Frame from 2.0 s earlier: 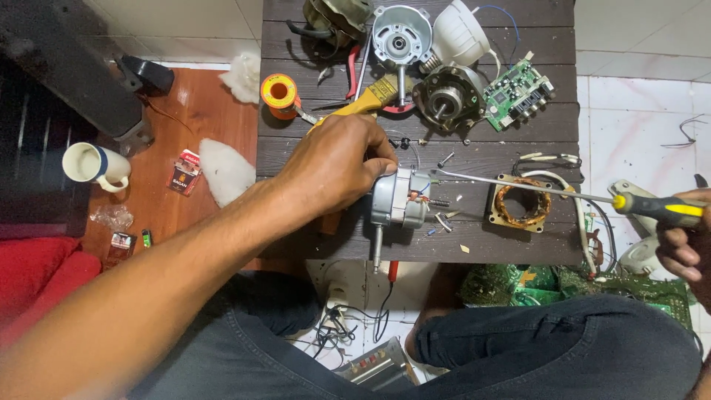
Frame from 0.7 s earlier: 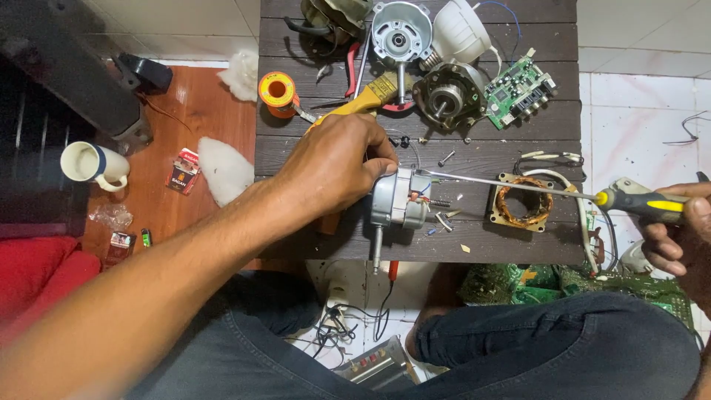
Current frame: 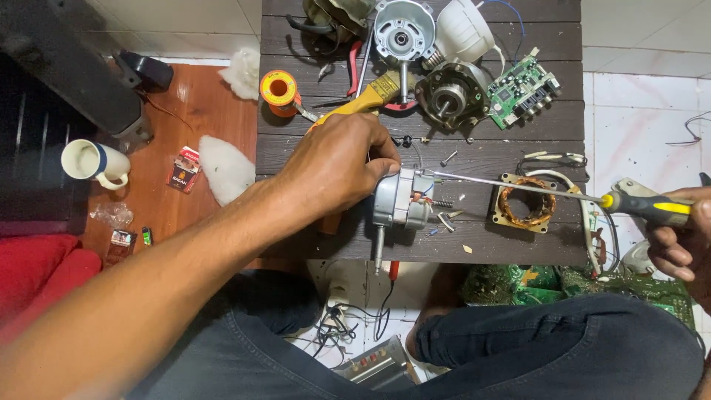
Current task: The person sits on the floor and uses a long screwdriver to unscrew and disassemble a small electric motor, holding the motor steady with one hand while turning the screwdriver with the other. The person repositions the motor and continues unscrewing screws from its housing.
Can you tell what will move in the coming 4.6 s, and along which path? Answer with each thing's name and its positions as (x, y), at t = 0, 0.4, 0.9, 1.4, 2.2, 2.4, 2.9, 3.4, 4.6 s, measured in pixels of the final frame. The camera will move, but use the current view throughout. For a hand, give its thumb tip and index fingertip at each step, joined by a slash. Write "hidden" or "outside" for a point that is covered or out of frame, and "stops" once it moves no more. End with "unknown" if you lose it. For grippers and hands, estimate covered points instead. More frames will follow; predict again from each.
long screwdriver with yellow and grey handle: (588, 198) (593, 197) (597, 199) (598, 199) (596, 205) (601, 204) (597, 198) stops
right hand: (687, 197)/(644, 205) (693, 198)/(649, 210) (695, 201)/(655, 218) (696, 195)/(651, 213) (701, 192)/(654, 205) (696, 190)/(665, 222) (694, 189)/(655, 216) (697, 196)/(653, 207) outside/(680, 212)

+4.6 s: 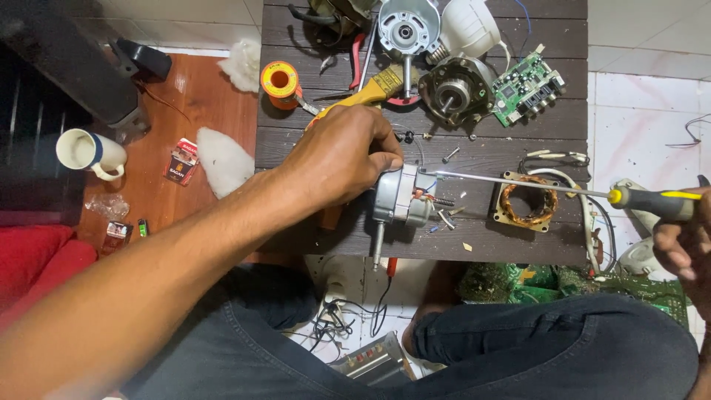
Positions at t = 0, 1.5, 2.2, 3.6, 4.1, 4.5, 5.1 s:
long screwdriver with yellow and grey handle: (595, 193) (588, 210) (600, 198) (586, 211) stops
left hand: (393, 163)/(389, 163) (391, 161)/(389, 165) (396, 162)/(393, 165) (392, 161)/(387, 165) (383, 157)/(383, 160) (384, 151)/(380, 150) (388, 158)/(385, 157)
right hand: outside/(678, 215) (697, 213)/(654, 251) (682, 216)/(664, 196) (654, 254)/(665, 217) (651, 256)/(661, 217) (651, 253)/(659, 220) (655, 247)/(654, 215)

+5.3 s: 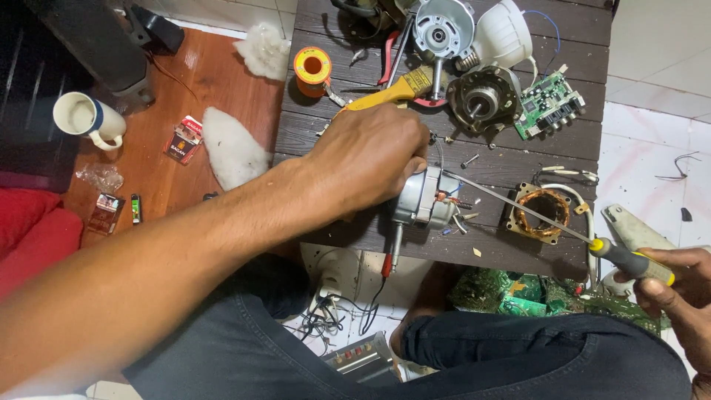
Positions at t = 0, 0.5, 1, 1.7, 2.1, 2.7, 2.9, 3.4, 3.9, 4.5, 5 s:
long screwdriver with yellow and grey handle: (579, 236) (581, 235) (581, 233) (578, 238) (586, 240) (590, 234) (590, 232) (596, 232) stops
left hand: (415, 162)/(411, 157) (409, 152)/(398, 166) (406, 154)/(401, 153) (415, 160)/(406, 155) stops
right hand: (643, 281)/(649, 250) (650, 277)/(647, 246) (656, 273)/(646, 244) (662, 268)/(632, 261) (680, 258)/(641, 248) (687, 253)/(632, 256) (687, 259)/(653, 241) (691, 267)/(661, 245) (706, 246)/(655, 254) (700, 256)/(643, 248) (708, 248)/(656, 259)

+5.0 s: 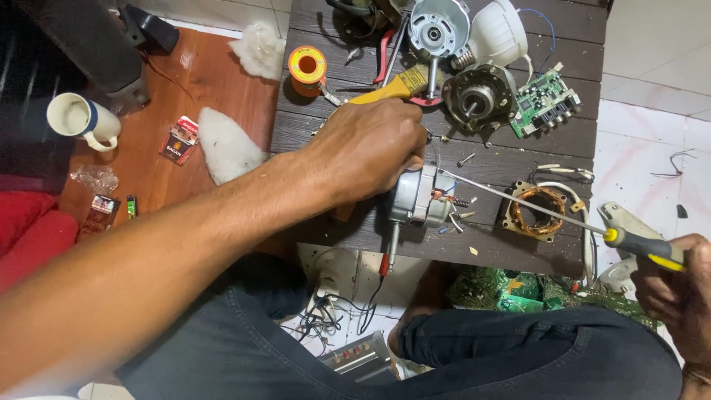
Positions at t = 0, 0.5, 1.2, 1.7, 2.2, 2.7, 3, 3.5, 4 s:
right hand: (700, 242)/(649, 254) (694, 238)/(639, 260) (683, 242)/(647, 264) (682, 241)/(636, 235) (691, 248)/(638, 239) (697, 234)/(626, 256) (693, 246)/(634, 232) (704, 240)/(644, 248) (695, 237)/(642, 237)

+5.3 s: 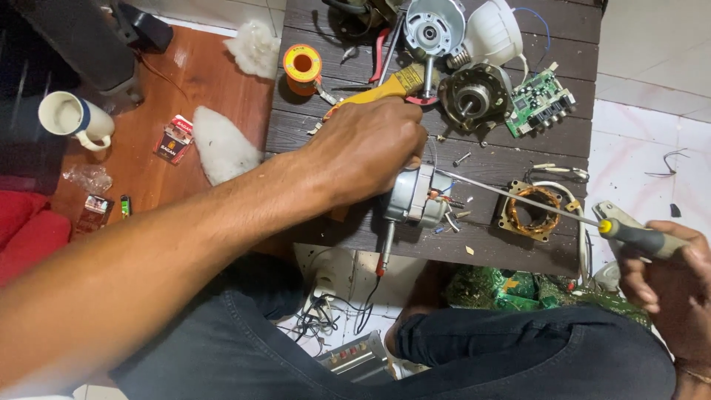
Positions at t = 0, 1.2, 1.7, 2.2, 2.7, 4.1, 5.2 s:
long screwdriver with yellow and grey handle: (587, 220) (578, 225) (574, 225) (573, 226) (572, 227) (574, 225) (578, 223)
right hand: (684, 244)/(652, 224) (683, 234)/(628, 261) (666, 238)/(613, 244) (660, 239)/(613, 245) (658, 240)/(613, 249) (663, 242)/(623, 246) (678, 239)/(632, 244)

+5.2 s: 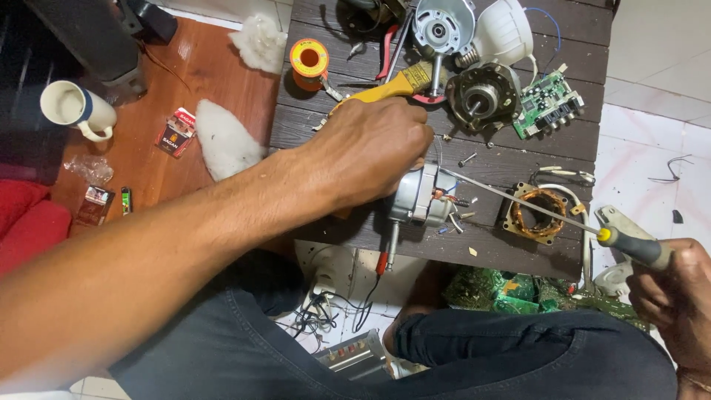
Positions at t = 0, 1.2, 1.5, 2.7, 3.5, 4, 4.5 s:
long screwdriver with yellow and grey handle: (585, 228) (590, 221) (597, 220) (605, 216) (605, 220) (591, 218) (605, 216)
right hand: (688, 247)/(640, 250) (694, 246)/(644, 227) (704, 248)/(652, 236) (689, 289)/(682, 198) outside/(649, 244) (700, 237)/(639, 245) (709, 247)/outside

